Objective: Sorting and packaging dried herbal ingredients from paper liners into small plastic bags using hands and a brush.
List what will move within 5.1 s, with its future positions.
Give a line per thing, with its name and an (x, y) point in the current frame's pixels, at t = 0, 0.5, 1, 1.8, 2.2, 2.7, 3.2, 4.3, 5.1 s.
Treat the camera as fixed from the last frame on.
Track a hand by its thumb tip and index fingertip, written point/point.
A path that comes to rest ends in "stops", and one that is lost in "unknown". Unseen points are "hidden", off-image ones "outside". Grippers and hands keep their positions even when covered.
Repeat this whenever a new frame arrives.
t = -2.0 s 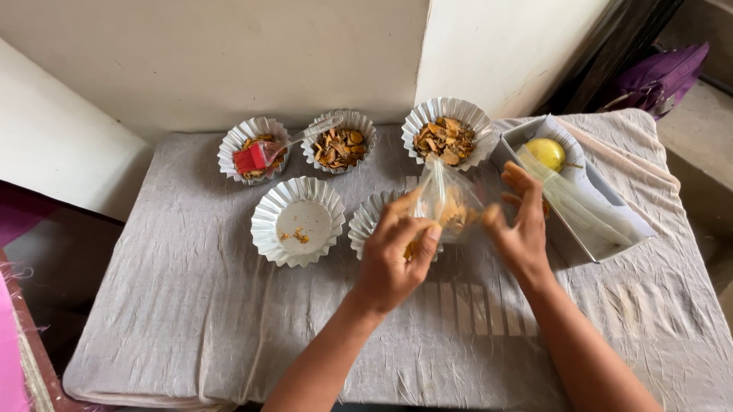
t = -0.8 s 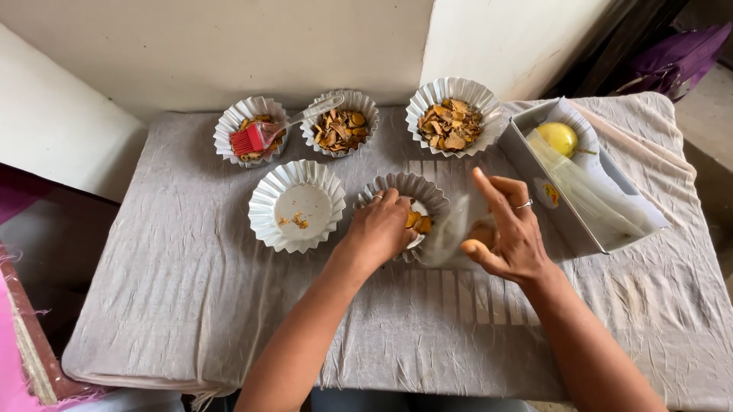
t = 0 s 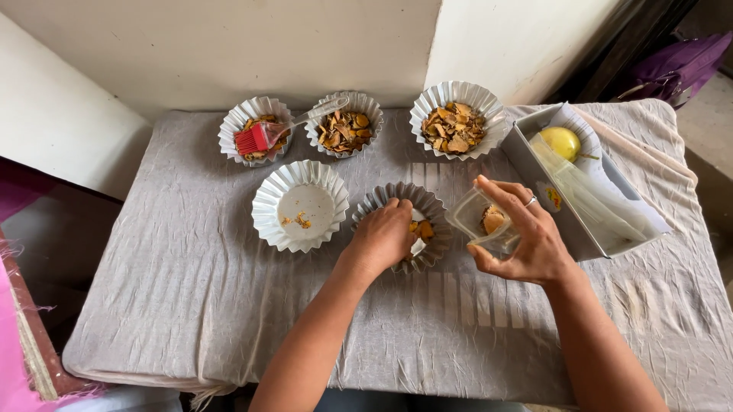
small clear zip bag: (483, 220) (470, 223) (448, 225) (475, 217) (472, 222) (471, 223) (463, 227) (494, 213) (480, 217)
fluted silver liner: (402, 227) (402, 227) (402, 227) (402, 227) (402, 227) (402, 227) (402, 227) (402, 227) (427, 225)
left hand: (413, 239)/(405, 224) (416, 225)/(410, 216) (442, 211)/(433, 198) (414, 221)/(417, 205) (408, 235)/(409, 221) (406, 238)/(408, 225) (405, 230)/(415, 219) (430, 239)/(423, 228) (405, 231)/(414, 221)
right hand: (464, 255)/(477, 181) (456, 256)/(469, 182) (430, 246)/(455, 183) (448, 248)/(484, 168) (450, 253)/(481, 182) (450, 257)/(482, 183) (445, 259)/(474, 188) (461, 240)/(521, 171) (452, 249)/(500, 178)

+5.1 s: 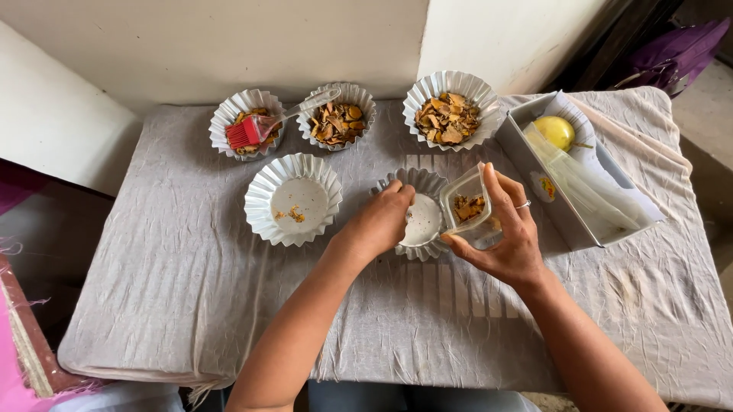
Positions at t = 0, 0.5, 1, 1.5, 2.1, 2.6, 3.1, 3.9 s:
small clear zip bag: (470, 206) (465, 210) (464, 211) (460, 214) (406, 243) (399, 255) (402, 267) (567, 252)
left hand: (396, 221)/(405, 211) (391, 226)/(397, 227) (400, 216)/(398, 220) (460, 242)/(448, 216) (402, 221)/(393, 207) (407, 217)/(403, 215) (375, 213)/(380, 238) (388, 306)/(379, 309)
right hand: (442, 238)/(489, 166) (440, 239)/(483, 168) (437, 241)/(479, 169) (435, 243)/(481, 174) (421, 212)/(420, 213) (406, 211)/(405, 220) (444, 203)/(434, 225) (580, 274)/(566, 259)

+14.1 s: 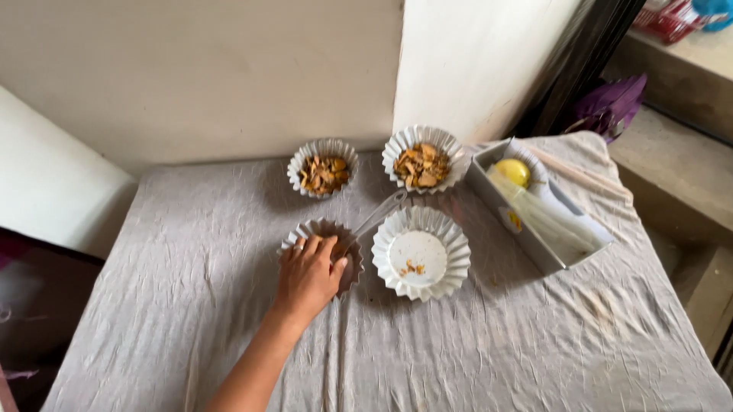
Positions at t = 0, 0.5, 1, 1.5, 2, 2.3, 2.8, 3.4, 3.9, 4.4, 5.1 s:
red silicone brush with clear handle: (357, 231) (351, 240) (315, 268) (330, 265) (311, 264) (271, 218) (285, 219) (297, 231) (243, 222) (264, 246) (261, 259)
stack of yellowish plastic bags: hidden hidden hidden (550, 204) (540, 199) (527, 193) (539, 199) (538, 207) stops
left hand: (345, 261)/(336, 238) (339, 258)/(332, 253) (321, 286)/(311, 276) (337, 285)/(327, 277) (322, 281)/(310, 274) (283, 241)/(271, 240) (290, 244)/(284, 246) (312, 251)/(310, 252) (263, 241)/(256, 221) (307, 245)/(284, 242) (311, 243)/(294, 242)

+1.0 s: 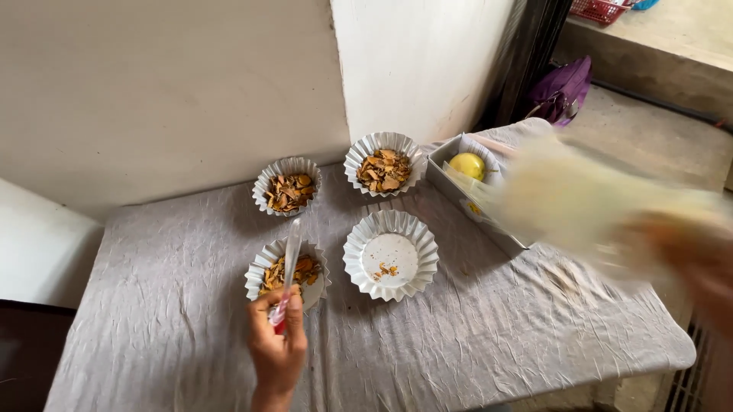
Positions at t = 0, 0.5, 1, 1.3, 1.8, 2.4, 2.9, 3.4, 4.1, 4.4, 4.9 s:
red silicone brush with clear handle: (287, 286) (303, 281) (282, 283) (236, 245) (252, 243) (265, 253) (207, 254) (232, 274) (231, 287) (232, 286) (239, 291)
stack of yellowish plastic bags: hidden (505, 187) (491, 185) (479, 181) (493, 184) (494, 191) stops
left hand: (295, 303)/(285, 295) (313, 300)/(302, 293) (296, 298)/(283, 294) (251, 265)/(240, 267) (261, 267)/(256, 270) (282, 271)/(282, 272) (229, 269)/(220, 251) (274, 266)/(251, 266) (279, 263)/(262, 265) (275, 262)/(256, 266) (286, 268)/(273, 267)

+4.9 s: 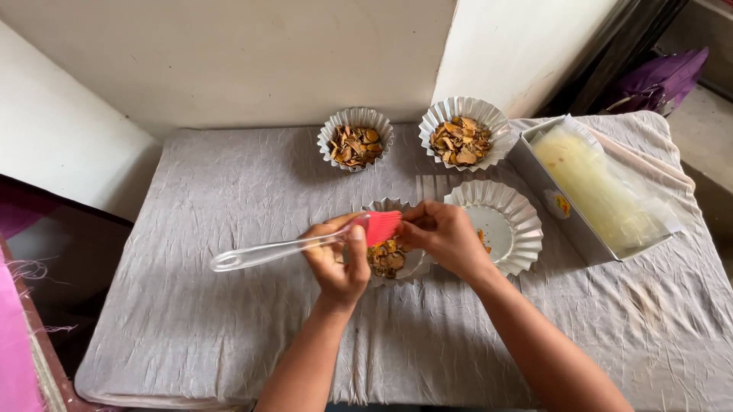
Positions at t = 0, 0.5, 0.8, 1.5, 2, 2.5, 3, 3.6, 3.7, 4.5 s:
red silicone brush with clear handle: (309, 241) (304, 228) (301, 224) (317, 230) (307, 228) (305, 231) (297, 230) (303, 230) (303, 232) (296, 230)
left hand: (360, 227)/(346, 223) (348, 213)/(334, 210) (347, 213)/(329, 211) (365, 224)/(342, 219) (358, 215)/(338, 213) (356, 220)/(335, 218) (346, 216)/(329, 215) (350, 216)/(333, 216) (350, 218)/(334, 217) (346, 217)/(327, 217)
right hand: (398, 232)/(399, 224) (475, 233)/(480, 218) (388, 252)/(388, 240) (398, 232)/(396, 232) (447, 245)/(444, 229) (396, 241)/(394, 231) (479, 235)/(478, 218) (398, 253)/(393, 246) (392, 244)/(389, 237) (419, 245)/(412, 228)

